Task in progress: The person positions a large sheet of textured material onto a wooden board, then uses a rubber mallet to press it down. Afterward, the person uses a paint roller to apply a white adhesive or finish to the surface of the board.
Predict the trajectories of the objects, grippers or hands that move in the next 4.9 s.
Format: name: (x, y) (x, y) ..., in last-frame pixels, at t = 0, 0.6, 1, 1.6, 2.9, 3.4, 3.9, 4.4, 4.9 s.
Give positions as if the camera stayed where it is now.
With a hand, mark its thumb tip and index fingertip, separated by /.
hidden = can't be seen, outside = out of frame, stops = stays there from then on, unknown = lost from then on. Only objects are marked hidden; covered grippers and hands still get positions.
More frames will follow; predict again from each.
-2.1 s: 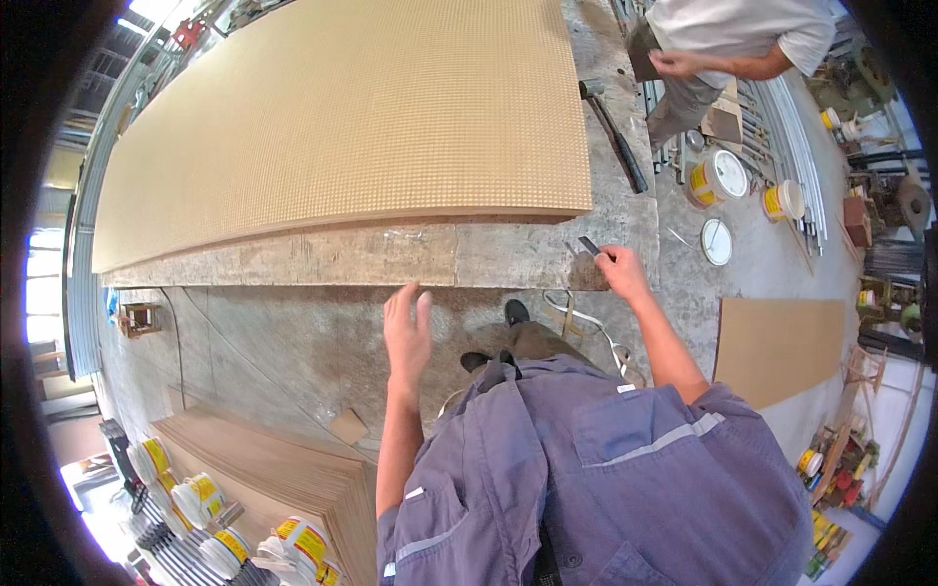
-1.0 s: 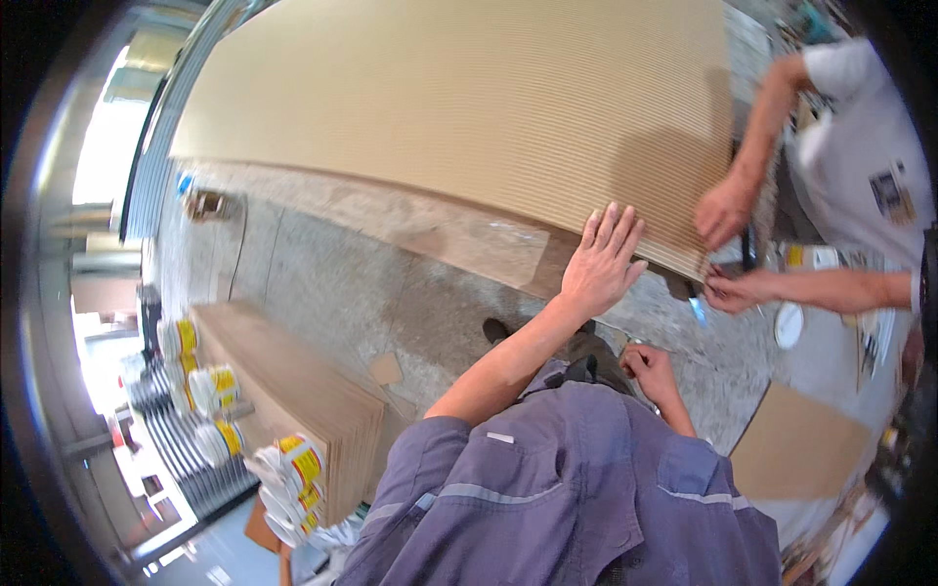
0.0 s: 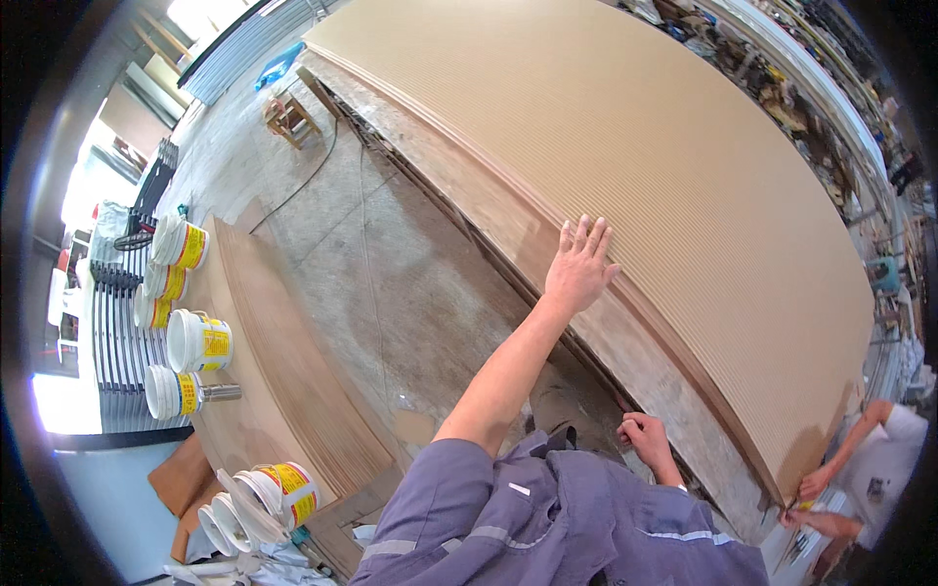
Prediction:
left hand: (617, 266)/(608, 227) (479, 144)/(469, 120) (416, 99)/(415, 83) unknown
right hand: (627, 422)/(621, 427) (476, 233)/(474, 239) (411, 172)/(409, 179) (342, 112)/(343, 118) (308, 68)/(310, 73) (311, 69)/(312, 72) (304, 82)/(305, 85) stops

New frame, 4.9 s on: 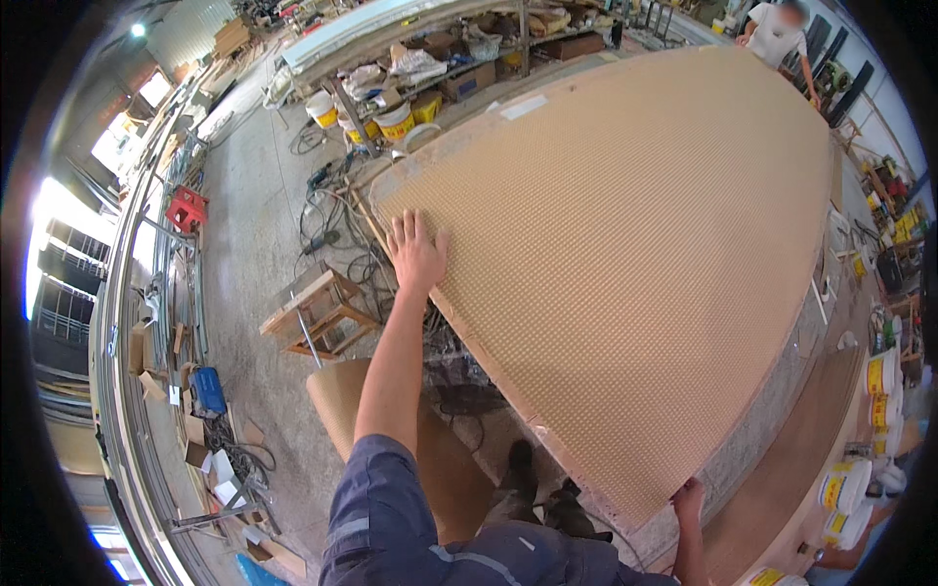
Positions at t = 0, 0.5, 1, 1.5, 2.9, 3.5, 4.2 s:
large tan textured sheet: (638, 234) (634, 244) (676, 260) (690, 267) (760, 247) (784, 274) (815, 316)
left hand: (441, 231)/(415, 211) (412, 196)/(390, 186) (400, 193)/(384, 190) (406, 201)/(390, 196) (409, 290)/(427, 301) (610, 501)/(607, 516) (659, 504)/(653, 503)
right hand: (678, 478)/(673, 482) (677, 485)/(677, 488) (681, 481)/(674, 485) (693, 484)/(678, 485) (697, 517)/(688, 512) (684, 514)/(677, 509) (706, 502)/(697, 495)

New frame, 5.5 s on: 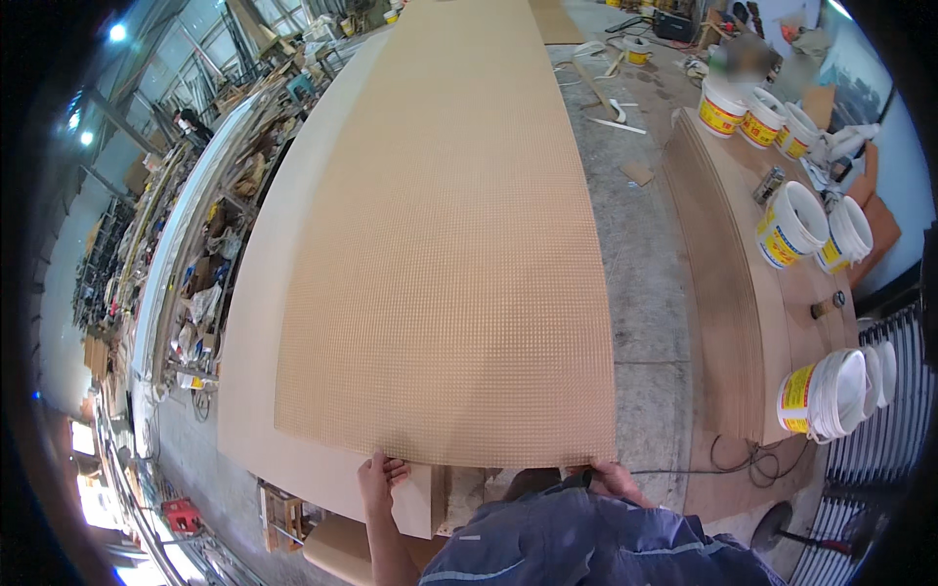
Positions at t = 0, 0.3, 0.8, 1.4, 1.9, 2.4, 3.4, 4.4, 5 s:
large tan textured sheet: (454, 198) (447, 192) (471, 158) (513, 119) (512, 116) (515, 93) (531, 64) (543, 13) outside
left hand: (377, 448)/(390, 459) (337, 437)/(346, 439) (336, 398)/(353, 389) (437, 326)/(424, 313) (520, 265)/(502, 257) (524, 184)/(513, 185) (559, 92)/(552, 94) (544, 42)/(542, 35) (534, 17)/(532, 15)
right hand: (594, 459)/(579, 453) (610, 442)/(599, 434) (637, 389)/(626, 383) (673, 333)/(666, 331) (626, 317)/(618, 317) (629, 271)/(624, 272) (593, 184)/(587, 184) (536, 57)/(535, 59) (529, 32)/(526, 33)

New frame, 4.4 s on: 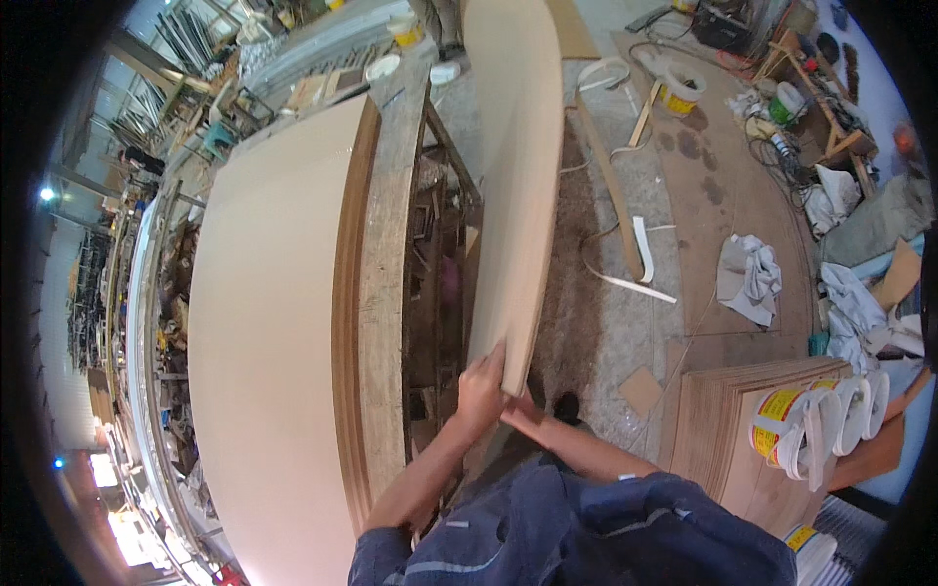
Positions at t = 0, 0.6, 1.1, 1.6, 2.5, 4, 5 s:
large tan textured sheet: (516, 161) (487, 11) outside outside outside (541, 9) (545, 48)
left hand: (503, 380)/(500, 343) (495, 141)/(489, 128) (502, 66)/(495, 53) (491, 19)/(485, 13) outside (519, 44)/(517, 51) (487, 66)/(479, 70)
right hand: (486, 382)/(484, 361) (484, 174)/(479, 169) (494, 85)/(493, 83) (487, 40)/(487, 40) (466, 11)/(469, 13) (576, 38)/(575, 41) (604, 66)/(602, 69)

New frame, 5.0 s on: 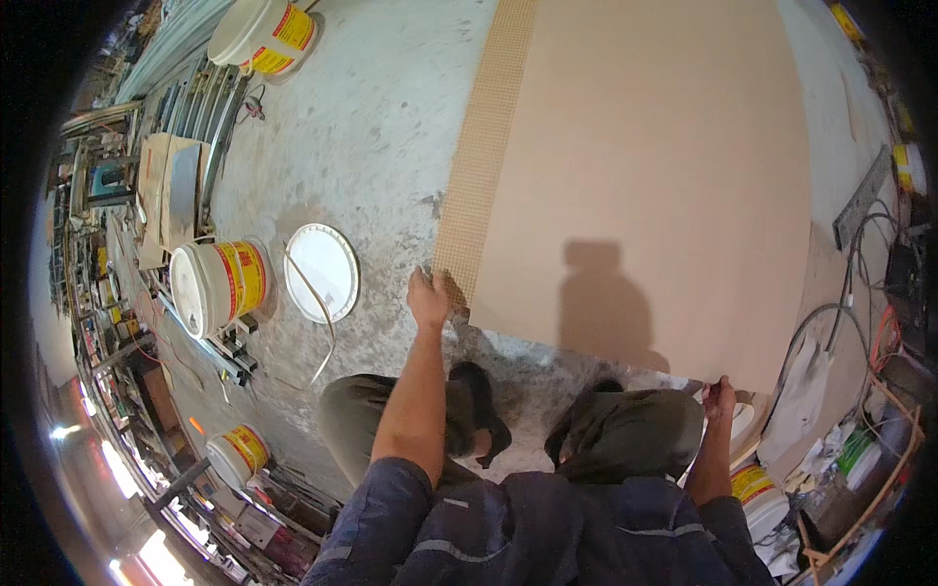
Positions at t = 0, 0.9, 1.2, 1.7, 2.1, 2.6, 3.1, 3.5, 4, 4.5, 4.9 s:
large tan textured sheet: (652, 146) (630, 156) (636, 153) (614, 175) (626, 182) (639, 177) (647, 179) (645, 183) (624, 207) (632, 197) (635, 187)
left hand: (442, 273)/(420, 268) (430, 253)/(432, 265) (432, 251)/(430, 265) (416, 261)/(418, 268) (434, 272)/(426, 276) (425, 263)/(424, 275) (435, 264)/(428, 277) stops
right hand: (725, 373)/(715, 373) (693, 377)/(677, 385) (694, 364)/(678, 374) (686, 358)/(671, 362) (662, 361)/(658, 364) (679, 354)/(665, 353) (677, 351)/(664, 346) (680, 351)/(668, 350) (681, 355)/(667, 351) (680, 352)/(665, 352) (673, 354)/(660, 351)

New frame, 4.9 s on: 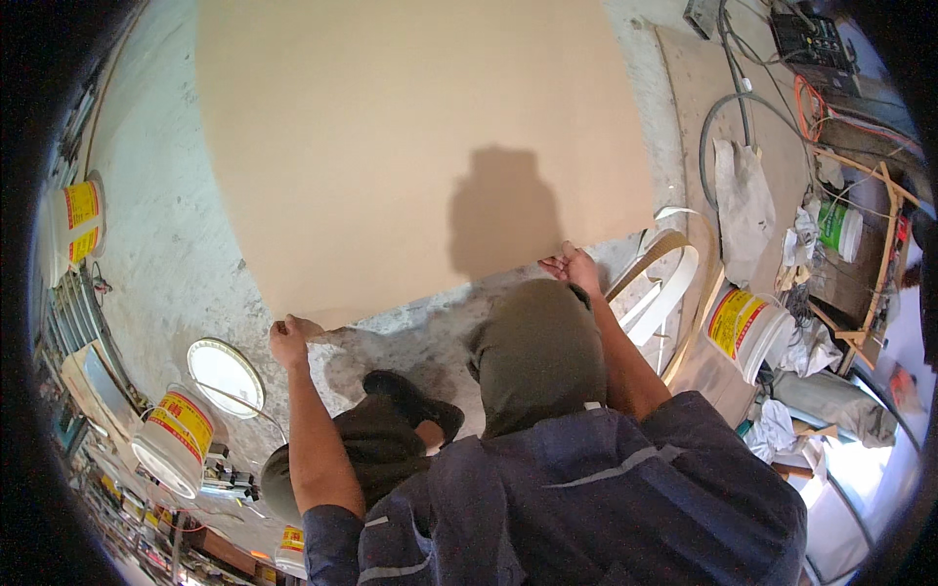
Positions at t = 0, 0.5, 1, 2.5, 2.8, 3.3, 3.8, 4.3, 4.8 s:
large tan textured sheet: (410, 110) (419, 110) (413, 102) (375, 114) (380, 122) (378, 120) (351, 113) stops
left hand: (291, 315)/(285, 324) (293, 311)/(287, 325) (301, 307)/(291, 318) (317, 312)/(297, 321) (315, 312)/(297, 321) (314, 310)/(300, 321) (328, 301)/(284, 302) (374, 306)/(329, 291) (379, 513)/(390, 506)
right hand: (566, 240)/(551, 245) (658, 204)/(658, 207) (646, 196)/(648, 197) (642, 197)/(643, 203) (637, 195)/(643, 201) (640, 198)/(644, 202) (628, 187)/(636, 175) (615, 384)/(599, 366) (603, 470)/(601, 449)

